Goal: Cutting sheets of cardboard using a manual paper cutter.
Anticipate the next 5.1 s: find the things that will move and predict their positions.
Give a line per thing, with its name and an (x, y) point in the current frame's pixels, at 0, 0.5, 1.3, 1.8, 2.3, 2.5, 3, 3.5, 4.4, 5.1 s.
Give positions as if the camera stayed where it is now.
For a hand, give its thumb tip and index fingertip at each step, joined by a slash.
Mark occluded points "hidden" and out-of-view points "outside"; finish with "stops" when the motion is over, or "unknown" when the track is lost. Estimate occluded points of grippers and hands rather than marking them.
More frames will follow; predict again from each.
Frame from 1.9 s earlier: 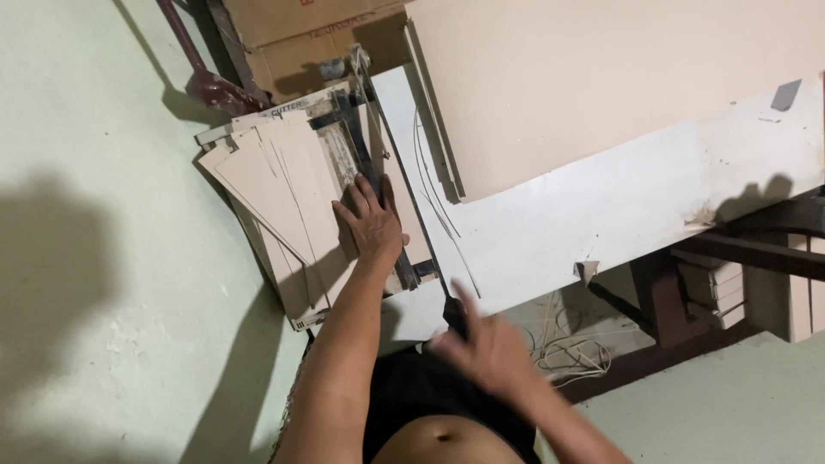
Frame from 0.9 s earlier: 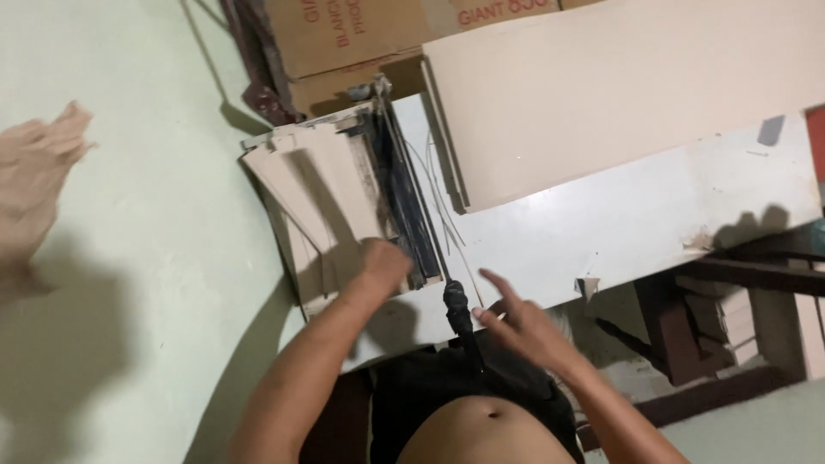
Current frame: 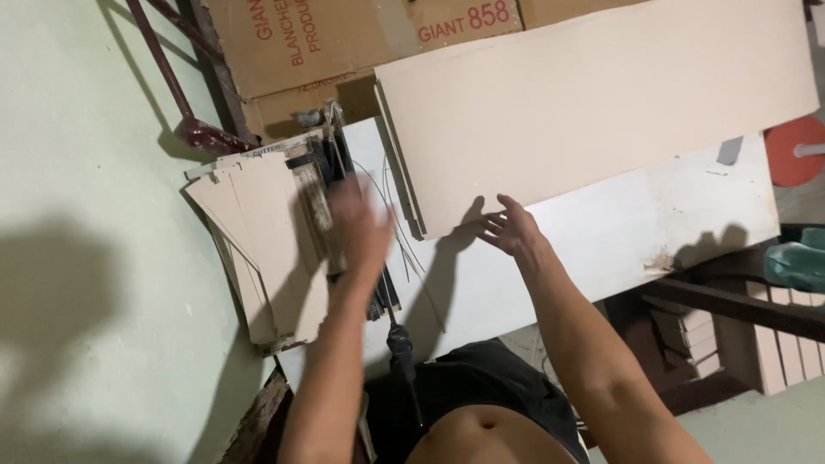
large beige cardboard sheet: (590, 110) (605, 105) (579, 190) (550, 166) (541, 167) (531, 173) (534, 181) (547, 186) (541, 199) (530, 178)
narrow cardboard strip: hidden hidden hidden hidden hidden hidden hidden (360, 229) (274, 229) (274, 229)
left hand: (389, 204)/(362, 180) (429, 191)/(412, 164) (342, 341)/(339, 318) (371, 264)/(347, 225) (363, 261)/(342, 213) (375, 274)/(346, 215) (365, 275)/(343, 213) (361, 260)/(366, 260) (355, 265)/(346, 234) (367, 279)/(346, 220)
right hand: (498, 195)/(504, 213) (513, 176)/(514, 191) (454, 288)/(452, 310) (424, 262)/(424, 276) (418, 266)/(419, 276) (416, 265)/(418, 276) (367, 389)/(401, 324) (403, 359)/(417, 320) (445, 289)/(443, 301) (388, 313)/(406, 297)

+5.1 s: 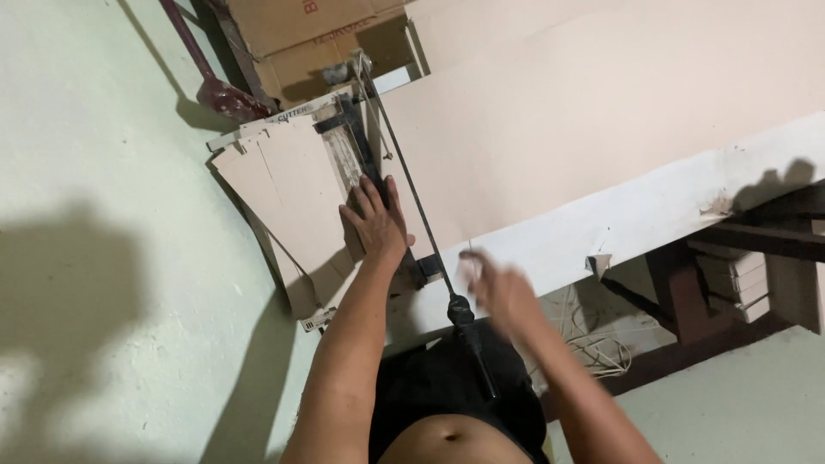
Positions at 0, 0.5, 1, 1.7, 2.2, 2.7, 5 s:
large beige cardboard sheet: (599, 116) (623, 102) (628, 116) (605, 106) (610, 102) (611, 112) (614, 106)
narrow cardboard strip: hidden (395, 175) (376, 194) (311, 193) (311, 193) (311, 193) hidden
left hand: (414, 241)/(387, 179) (414, 232)/(394, 181) (411, 278)/(406, 286) (417, 231)/(385, 190) (412, 235)/(383, 172) (426, 247)/(424, 244) (386, 296)/(380, 289)
right hand: (450, 275)/(463, 258) (449, 328)/(462, 284) (516, 214)/(524, 225) (481, 226)/(478, 240) (442, 320)/(452, 283) (474, 281)/(475, 264) (512, 210)/(515, 222)

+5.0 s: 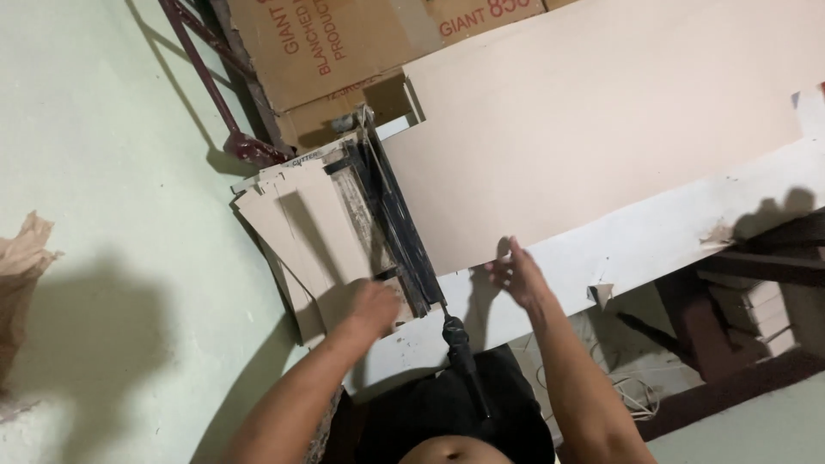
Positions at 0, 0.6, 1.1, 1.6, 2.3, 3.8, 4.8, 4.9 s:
large beige cardboard sheet: (593, 144) (570, 162) (565, 157) (566, 148) (560, 183) (578, 160) (541, 152) (549, 151)
narrow cardboard strip: (338, 232) (320, 229) (320, 229) (320, 229) hidden hidden hidden hidden
narrow cardboard strip: hidden hidden hidden (393, 212) (325, 227) hidden hidden hidden
left hand: (390, 324)/(385, 317) (415, 266)/(395, 221) (419, 271)/(391, 213) (424, 241)/(410, 228) (396, 267)/(389, 239) (368, 297)/(371, 299) (415, 270)/(390, 213) (415, 268)/(390, 213)
right hand: (507, 241)/(513, 253) (488, 260)/(487, 273) (435, 361)/(457, 310) (459, 347)/(468, 315) (491, 275)/(487, 290) (519, 248)/(527, 257) (440, 347)/(453, 310) (446, 335)/(454, 305)

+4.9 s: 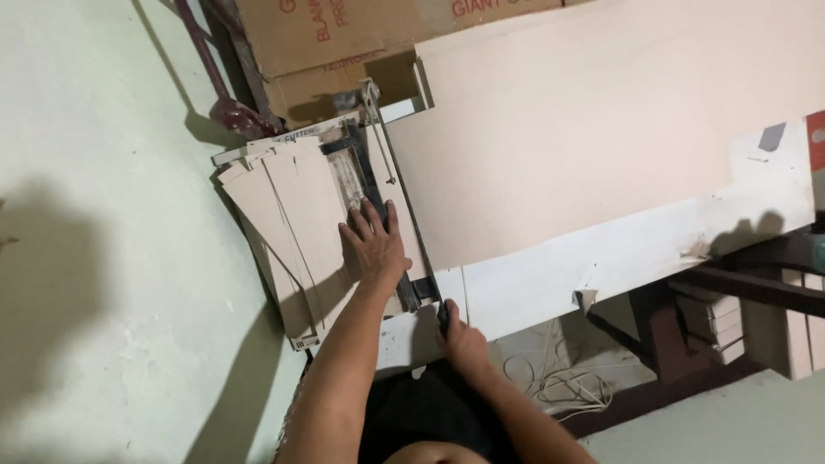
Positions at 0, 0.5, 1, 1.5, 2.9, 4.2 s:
paper cutter blade arm with black handle: (445, 317) (459, 336) stops
large beige cardboard sheet: (561, 152) (561, 152) (557, 185) (559, 164) (561, 155) (545, 169)
narrow cardboard strip: (397, 200) (389, 204) (317, 209) (317, 209) (317, 209) hidden
narrow cardboard strip: hidden hidden hidden hidden (390, 207) (319, 219)
left hand: (410, 260)/(389, 200) (404, 249)/(395, 264) (388, 263)/(388, 243) (415, 264)/(391, 203) (408, 298)/(407, 305) (422, 264)/(399, 211)
right hand: (437, 331)/(448, 301) (485, 275)/(486, 274) (483, 275)/(479, 287) (458, 295)/(463, 289) (513, 238)/(512, 250) (481, 252)/(476, 270)

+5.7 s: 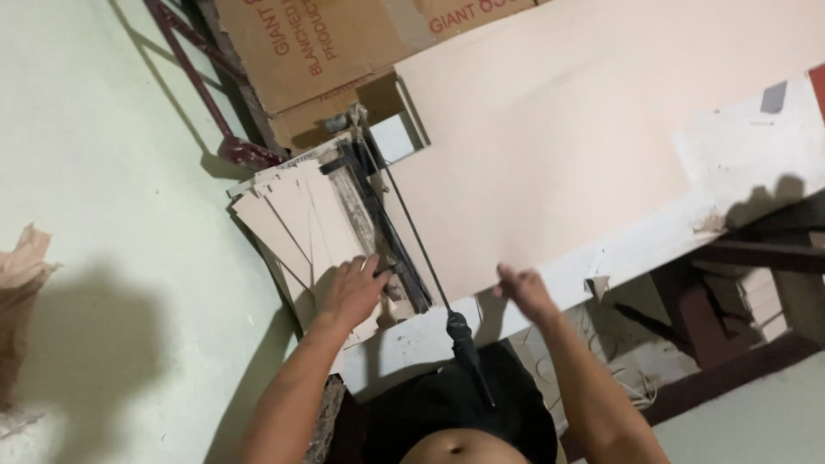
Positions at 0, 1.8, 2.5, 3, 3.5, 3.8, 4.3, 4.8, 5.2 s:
paper cutter blade arm with black handle: (459, 333) (459, 333) (459, 333) (454, 313) (465, 331) stops
large beige cardboard sheet: (531, 193) (533, 176) (512, 174) (517, 163) (517, 163) (522, 163) (566, 159) (647, 184) (540, 196)
narrow cardboard strip: hidden (379, 230) (330, 227) (330, 227) hidden hidden hidden hidden hidden
narrow cardboard strip: hidden hidden hidden (401, 213) (400, 213) (400, 212) (394, 220) (340, 247) (339, 245)
left hand: (377, 298)/(387, 279) (420, 304)/(417, 312) (418, 256)/(390, 205) (416, 258)/(388, 205) (431, 253)/(422, 255) (432, 269)/(411, 251) (397, 277)/(388, 253) (350, 327)/(322, 299) (374, 331)/(343, 306)
right hand: (496, 262)/(496, 287) (517, 244)/(520, 258) (481, 260)/(482, 276) (462, 336)/(459, 300) (485, 302)/(476, 288) (526, 236)/(537, 242) (596, 233)/(615, 235) (788, 165)/(779, 161) (601, 200)/(598, 187)

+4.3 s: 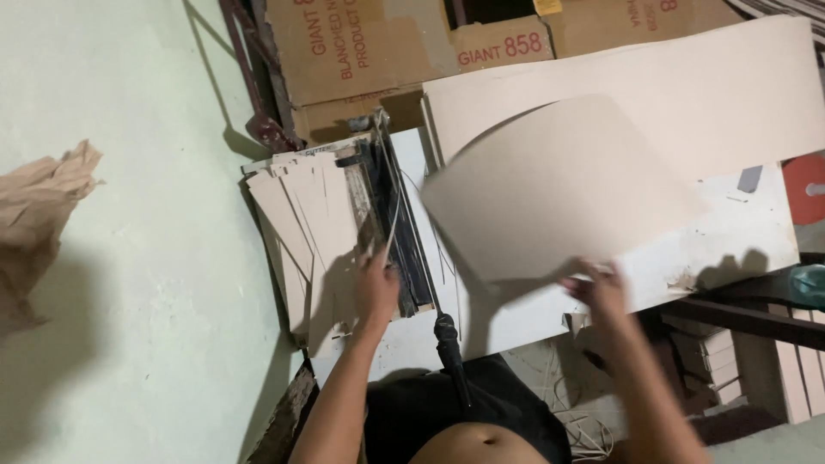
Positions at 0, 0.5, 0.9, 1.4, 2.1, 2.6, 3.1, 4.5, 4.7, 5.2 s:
large beige cardboard sheet: (561, 191) (628, 228) (532, 224) (541, 219) (511, 231) (509, 194) (505, 191) (510, 197) (503, 201) (497, 219)
narrow cardboard strip: (391, 226) (335, 241) (333, 240) (331, 237) (331, 237) (331, 237) (331, 237) hidden hidden hidden
left hand: (391, 272)/(386, 248) (337, 312)/(316, 279) (358, 322)/(332, 293) (385, 335)/(371, 307) (398, 282)/(397, 257) (406, 244)/(390, 209) (411, 260)/(393, 208) (364, 302)/(363, 296) (373, 272)/(375, 266) (371, 264)/(373, 247)
right hand: (579, 262)/(595, 267) (749, 229)/(741, 226) (586, 236)/(584, 224) (517, 278)/(520, 278) (501, 296)/(500, 305) (503, 265)/(503, 275) (489, 257)/(487, 266) (468, 262)/(464, 273) (446, 268)/(439, 280) (459, 297)/(454, 315)

